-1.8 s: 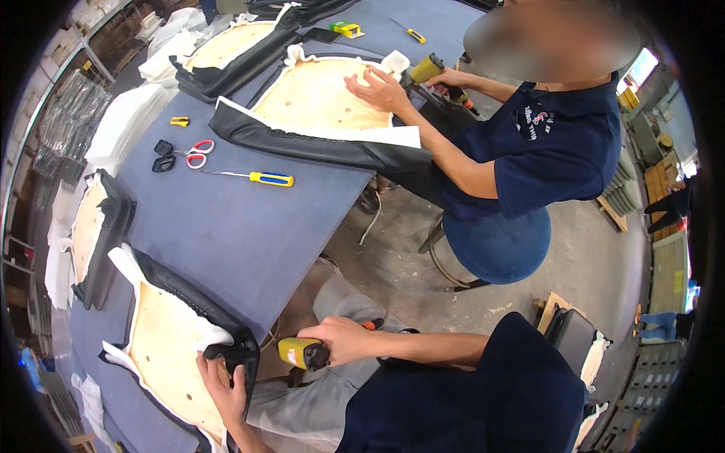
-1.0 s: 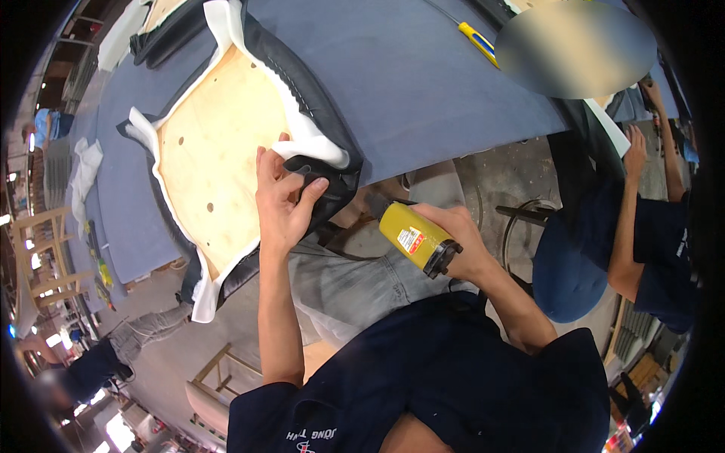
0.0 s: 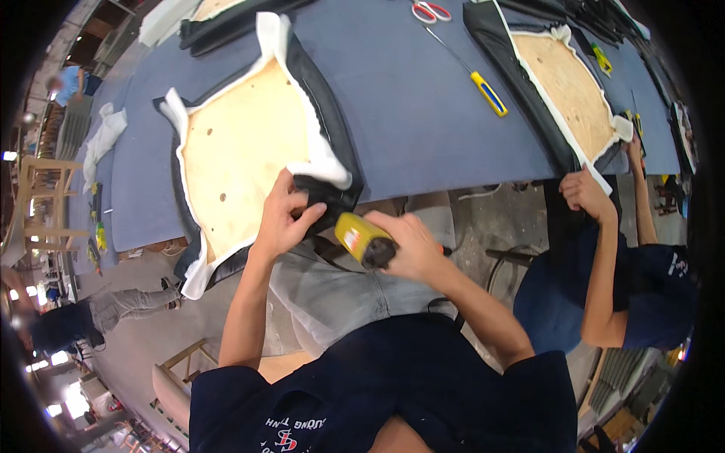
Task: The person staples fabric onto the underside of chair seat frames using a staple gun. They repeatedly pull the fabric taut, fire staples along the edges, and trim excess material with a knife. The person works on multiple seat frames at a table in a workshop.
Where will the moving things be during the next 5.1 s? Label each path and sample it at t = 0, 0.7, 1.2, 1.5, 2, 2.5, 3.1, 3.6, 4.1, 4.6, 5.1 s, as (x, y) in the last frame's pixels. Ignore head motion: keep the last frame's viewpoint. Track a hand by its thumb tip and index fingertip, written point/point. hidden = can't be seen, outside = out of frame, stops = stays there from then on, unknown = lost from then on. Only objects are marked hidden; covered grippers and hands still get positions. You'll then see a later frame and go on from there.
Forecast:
wooden chair seat with black cover: (252, 153) (259, 170) (256, 170) (254, 168) (255, 173) (254, 173) (249, 171) (244, 173) (247, 179) stops
yellow pneumatic staple gun: (367, 239) (396, 270) (382, 240) (379, 265) (373, 266) (428, 267) (422, 120) stops
long screwdriver with yellow and blue handle: (476, 77) (476, 77) (476, 77) (476, 77) (476, 77) (476, 77) (460, 65) (483, 76) (429, 277) (433, 282) (420, 232)
left hand: (321, 213)/(298, 217) (319, 213)/(318, 210) (324, 217)/(314, 217) (315, 215)/(307, 212) (320, 212)/(313, 215) (321, 214)/(308, 210) (258, 200)/(288, 205) (328, 210)/(307, 198) (327, 213)/(310, 214) (329, 214)/(309, 216) (322, 214)/(308, 217)
right hand: (371, 258)/(368, 230) (383, 273)/(378, 249) (374, 266)/(369, 233) (358, 276)/(364, 261) (358, 283)/(357, 256) (411, 279)/(415, 262) (447, 80)/(466, 68) (487, 89)/(500, 96) (444, 306)/(441, 281) (458, 296)/(440, 297) (439, 244)/(434, 225)

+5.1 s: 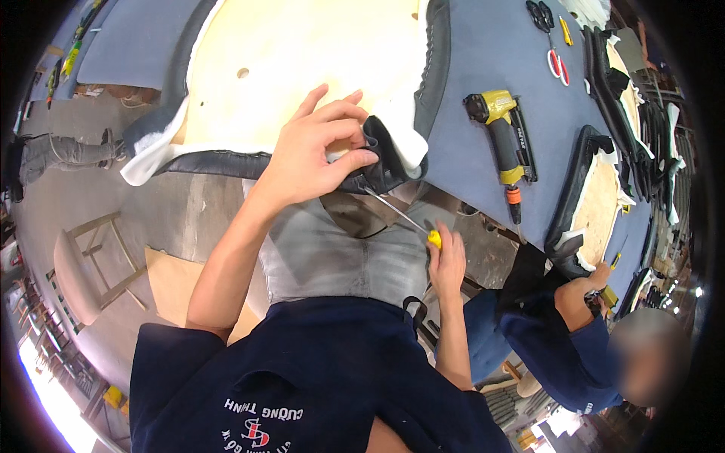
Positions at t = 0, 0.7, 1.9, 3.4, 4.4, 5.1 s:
wooden chair seat with black cover: (308, 62) (318, 58) (312, 66) (322, 55) (327, 54) (324, 40)
yellow pneumatic staple gun: (503, 138) (503, 138) (400, 263) (400, 270) (399, 227) (443, 222)
long screwdriver with yellow and blue handle: (417, 224) (507, 263) (542, 150) stops
left hand: (366, 160)/(348, 153) (364, 161)/(341, 151) (365, 160)/(350, 159) (376, 155)/(358, 136) (351, 156)/(328, 164) (354, 152)/(342, 144)
right hand: (428, 246)/(435, 227) (503, 284)/(514, 274) (384, 274)/(393, 239) (391, 285)/(405, 241) (395, 240)/(405, 209) (441, 241)/(458, 192)

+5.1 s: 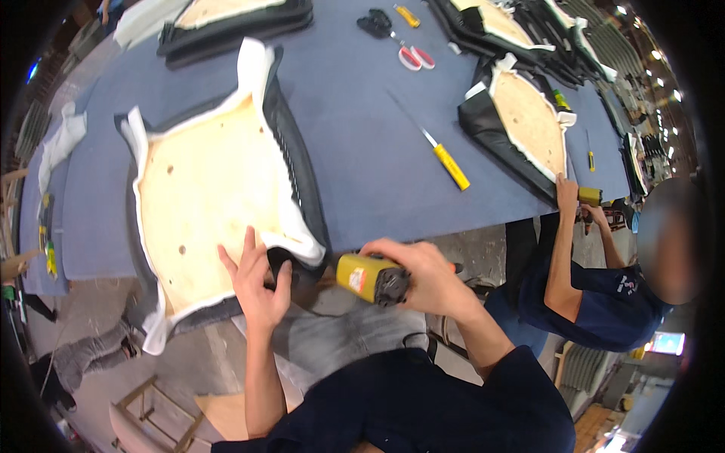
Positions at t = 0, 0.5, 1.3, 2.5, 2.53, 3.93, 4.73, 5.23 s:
wooden chair seat with black cover: (215, 204) (209, 205) (207, 199) (200, 170) (201, 170) (201, 172) (209, 166) (216, 178)
yellow pneumatic staple gun: (376, 277) (402, 167) stops
long screwdriver with yellow and blue handle: (438, 148) (435, 147) (393, 278) (354, 260) (357, 259) (356, 276) (343, 272) (486, 263)
left hand: (285, 265)/(274, 265) (291, 258)/(281, 268) (278, 216)/(264, 220) (273, 216)/(243, 180) (272, 216)/(242, 181) (269, 218)/(253, 187) (278, 223)/(228, 183) (277, 298)/(284, 282)
right hand: (379, 294)/(366, 253) (423, 156)/(442, 147) (417, 295)/(412, 274) (367, 282)/(366, 260) (370, 280)/(369, 257) (372, 283)/(363, 292) (361, 285)/(365, 300) (486, 283)/(483, 272)

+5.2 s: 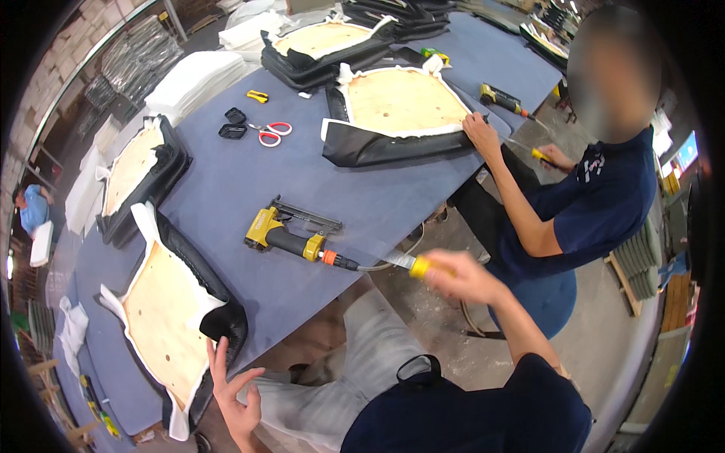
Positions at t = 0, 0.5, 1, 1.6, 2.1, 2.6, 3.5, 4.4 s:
wooden chair seat with black cover: (168, 317) (166, 318) (166, 313) (171, 324) (213, 336) (194, 300) stops
yellow pneumatic staple gun: (292, 236) (292, 236) (292, 236) (292, 236) (292, 236) (307, 228) (307, 368) (335, 360)
long screwdriver with yellow and blue handle: (412, 265) (455, 161) (435, 164) (468, 236) (366, 190) (348, 175) stops
left hand: (249, 381)/(251, 367) (231, 325)/(202, 313) (236, 336)/(212, 318) (256, 356)/(248, 337) (292, 390)/(275, 388) (245, 344)/(236, 332) (258, 333)/(246, 327) (223, 361)/(205, 339)
right hand: (426, 282)/(421, 271) (474, 181)/(472, 164) (449, 177)/(451, 166) (456, 269)/(459, 255) (380, 212)/(383, 195) (311, 245)/(296, 213) (325, 378)/(309, 350) (349, 370)/(332, 350)

